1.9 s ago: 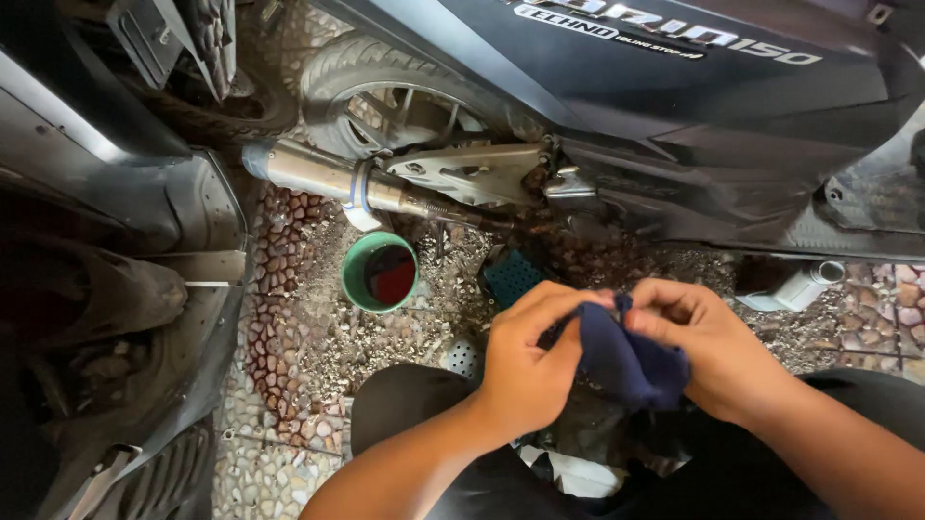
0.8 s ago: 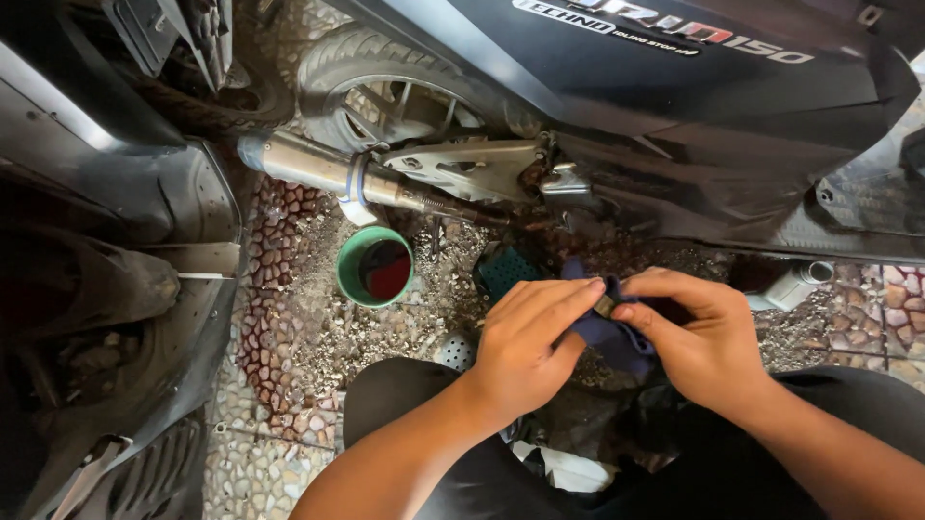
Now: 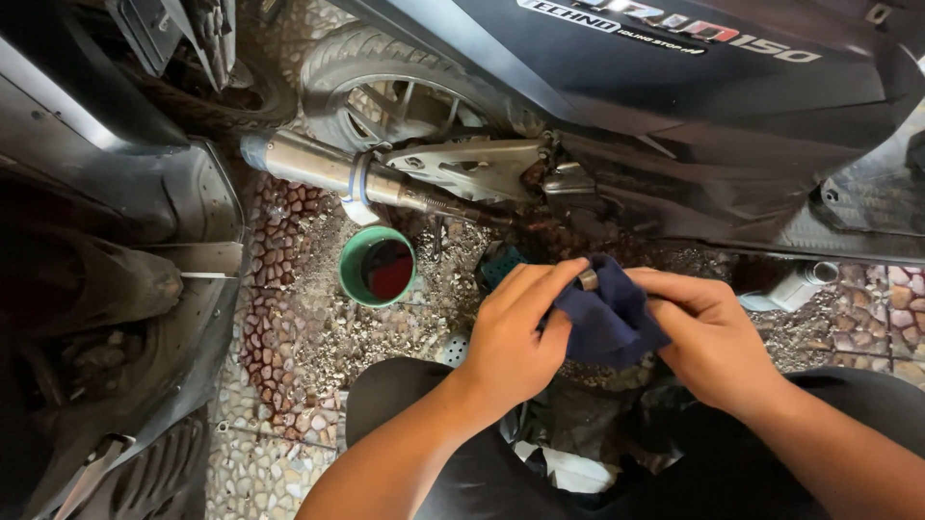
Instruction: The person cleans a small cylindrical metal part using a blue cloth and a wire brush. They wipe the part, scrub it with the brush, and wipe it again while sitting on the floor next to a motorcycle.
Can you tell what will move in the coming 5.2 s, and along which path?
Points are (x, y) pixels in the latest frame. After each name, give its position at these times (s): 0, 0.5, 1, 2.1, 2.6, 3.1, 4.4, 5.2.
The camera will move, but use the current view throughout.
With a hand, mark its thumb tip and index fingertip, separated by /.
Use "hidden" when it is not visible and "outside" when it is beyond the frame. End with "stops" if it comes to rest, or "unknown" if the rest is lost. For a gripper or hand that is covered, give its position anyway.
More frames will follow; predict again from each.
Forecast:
dark blue cloth: (608, 318) (620, 339) (615, 347) (612, 339) (608, 331) (601, 313) (627, 319) (626, 334)
small cylindrical metal part: (587, 279) hidden hidden hidden hidden hidden hidden (605, 301)
left hand: (558, 308)/(579, 261) (571, 326)/(610, 289) (572, 324)/(612, 291) (575, 314)/(597, 292) (580, 298)/(588, 278) (593, 316)/(602, 280) (606, 326)/(599, 280) (598, 316)/(605, 280)
right hand: (640, 304)/(609, 281) (633, 310)/(614, 295) (619, 314)/(611, 300) (620, 307)/(604, 289) (622, 300)/(610, 280) (621, 316)/(618, 288) (633, 301)/(621, 279) (627, 297)/(614, 293)

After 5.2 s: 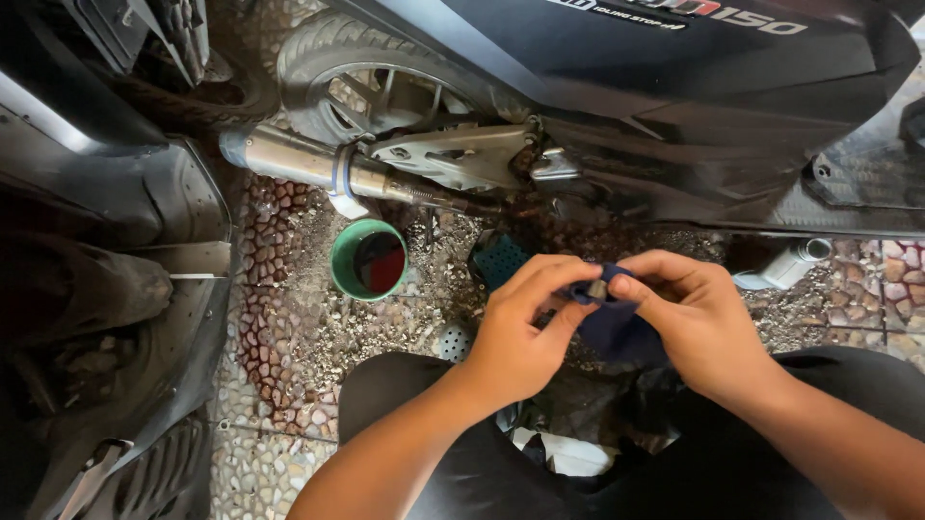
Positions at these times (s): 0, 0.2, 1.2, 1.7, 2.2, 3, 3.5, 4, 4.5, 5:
dark blue cloth: (619, 324) (621, 323) (636, 294) (616, 303) (599, 308) (609, 319) (587, 311) (590, 319) (615, 308) (633, 317)
small cylindrical metal part: (597, 290) (602, 288) (580, 278) (569, 272) (568, 261) (586, 279) (583, 291) (589, 297) (590, 286) (577, 276)
left hand: (590, 307)/(596, 270) (603, 308)/(601, 267) (539, 253)/(570, 251) (561, 287)/(565, 261) (545, 268)/(568, 248) (579, 291)/(584, 263) (574, 305)/(579, 280) (577, 315)/(587, 286) (568, 291)/(593, 266) (573, 296)/(573, 249)
right hand: (620, 285)/(607, 282) (617, 277)/(605, 281) (669, 251)/(664, 275) (644, 280)/(644, 301) (642, 338)/(648, 342) (614, 297)/(617, 278) (616, 303)/(613, 286) (618, 305)/(613, 294) (655, 286)/(650, 274) (657, 267)/(644, 247)

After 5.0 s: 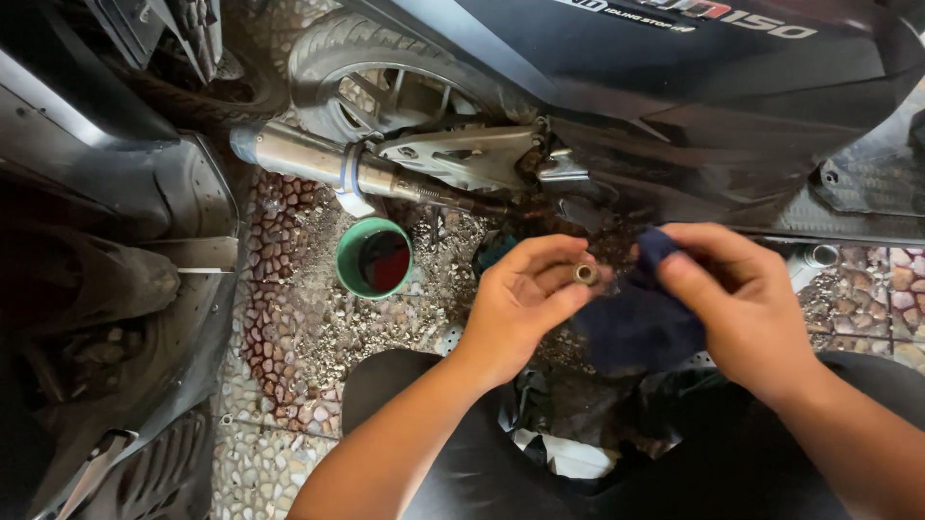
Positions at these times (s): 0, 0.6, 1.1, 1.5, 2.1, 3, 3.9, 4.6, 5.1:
dark blue cloth: (642, 315) (614, 302) (620, 309) (626, 304) (628, 312) (627, 316) (622, 325) (637, 334) (627, 369)
small cylindrical metal part: (585, 273) (589, 285) (592, 295) (593, 296) (596, 297) (584, 304) (591, 306) (600, 316) hidden
left hand: (581, 293)/(582, 246) (584, 308)/(584, 288) (575, 297)/(582, 283) (578, 299)/(585, 283) (580, 309)/(584, 276) (588, 325)/(572, 280) (591, 332)/(575, 285) (585, 333)/(574, 305) (600, 332)/(624, 292)
right hand: (667, 265)/(653, 244) (625, 308)/(617, 284) (623, 311)/(609, 291) (636, 313)/(614, 287) (642, 301)/(644, 276) (636, 303)/(639, 283) (639, 307)/(631, 295) (643, 304)/(661, 267) (618, 329)/(606, 310)

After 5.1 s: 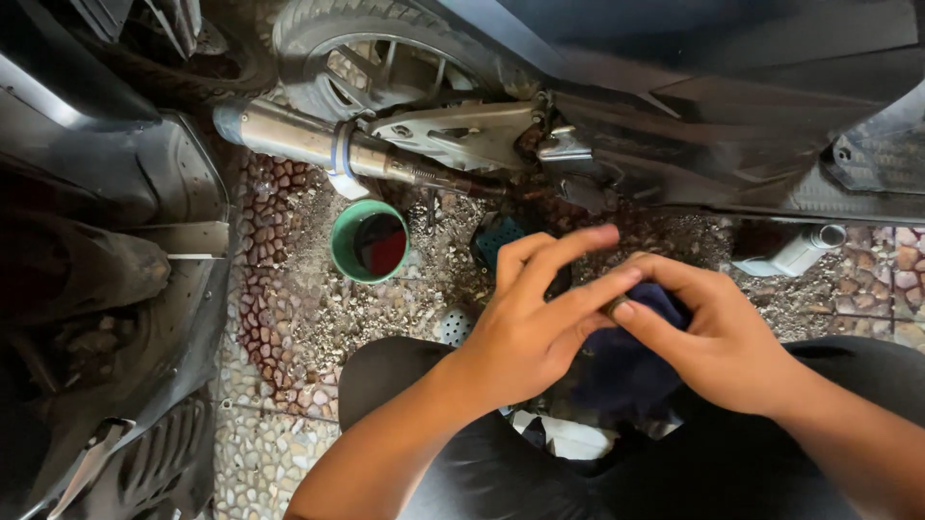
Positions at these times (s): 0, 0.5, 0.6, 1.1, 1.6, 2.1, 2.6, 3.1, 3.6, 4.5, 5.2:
dark blue cloth: (630, 354) (614, 348) (607, 351) (620, 335) (628, 341) (629, 344) (636, 349) (632, 353) (632, 354) (641, 352) (640, 342)
left hand: (603, 316)/(630, 275) (594, 311)/(610, 291) (595, 307)/(601, 294) (602, 314)/(620, 281) (608, 315)/(603, 299) (609, 320)/(622, 293) (609, 326)/(627, 289) (617, 333)/(616, 304) (619, 329)/(611, 302) (615, 325)/(625, 302) (613, 323)/(623, 299)
right hand: (622, 313)/(609, 293) (608, 310)/(602, 296) (603, 309)/(597, 295) (613, 302)/(605, 293) (610, 320)/(606, 298) (620, 320)/(616, 296) (622, 323)/(615, 303) (619, 331)/(615, 313) (616, 326)/(610, 312) (625, 321)/(620, 311) (621, 319)/(619, 305)

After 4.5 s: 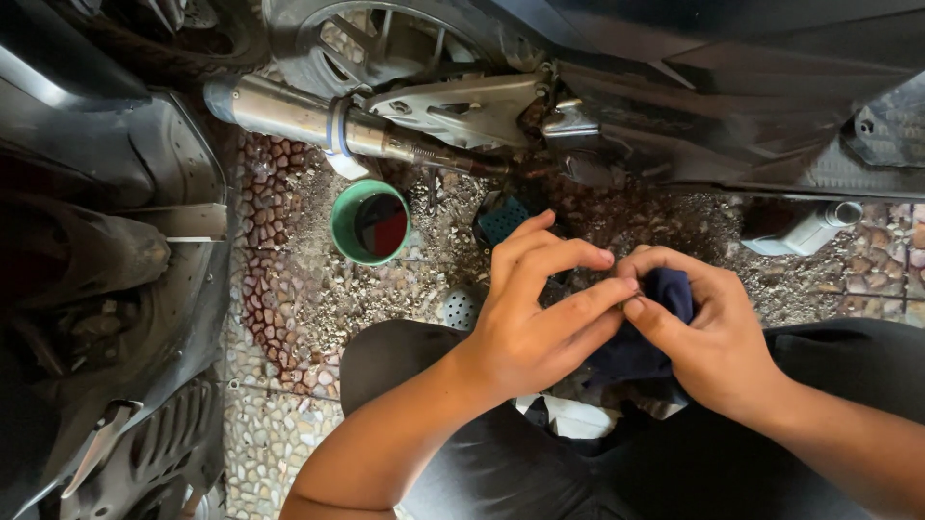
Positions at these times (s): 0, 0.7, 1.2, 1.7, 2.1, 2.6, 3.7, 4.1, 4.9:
left hand: (618, 309)/(629, 285) (616, 306)/(627, 282) (616, 303)/(640, 276) (619, 312)/(625, 282) (613, 308)/(632, 282) (609, 307)/(640, 278) (583, 296)/(637, 273) (593, 302)/(635, 277) (607, 306)/(621, 280)

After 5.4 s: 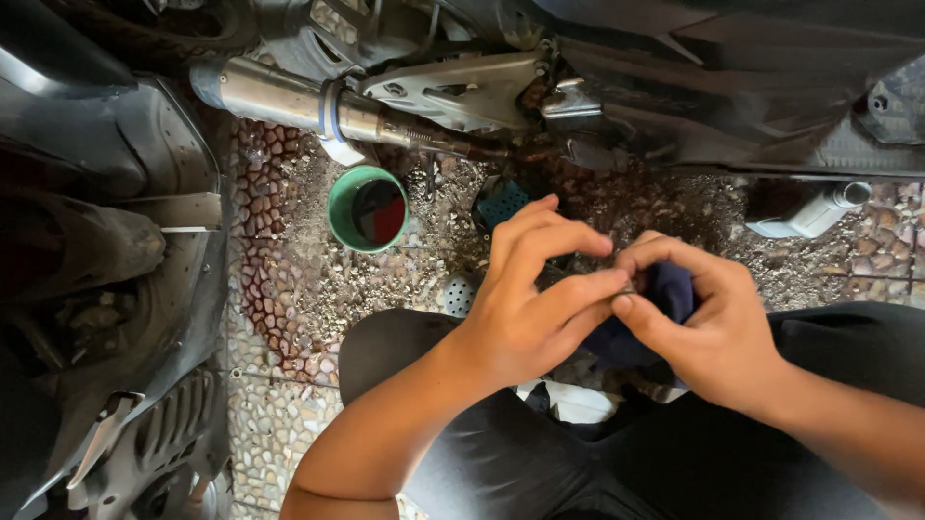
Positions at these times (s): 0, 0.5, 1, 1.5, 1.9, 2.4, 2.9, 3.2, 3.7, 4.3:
dark blue cloth: (642, 318) (643, 313) (640, 315) (642, 312) (635, 337) (665, 303) (655, 305) (661, 303) (657, 312) (640, 314)
small cylindrical metal part: (624, 289) (632, 286) (622, 293) (621, 284) (621, 272) (637, 267) (629, 266) (639, 266) (647, 256) (641, 263)
left hand: (616, 298)/(621, 274) (615, 298)/(642, 265) (607, 300)/(623, 273) (614, 295)/(617, 267) (616, 292)/(615, 255) (620, 293)/(621, 259) (606, 278)/(611, 253) (607, 280)/(607, 275) (616, 301)/(639, 276) (589, 295)/(608, 241)
right hand: (620, 303)/(621, 280) (628, 300)/(625, 276) (621, 308)/(622, 282) (624, 297)/(621, 276) (647, 280)/(622, 275) (634, 290)/(653, 264) (630, 302)/(651, 246) (632, 289)/(636, 244) (656, 270)/(646, 249) (648, 275)/(633, 266)

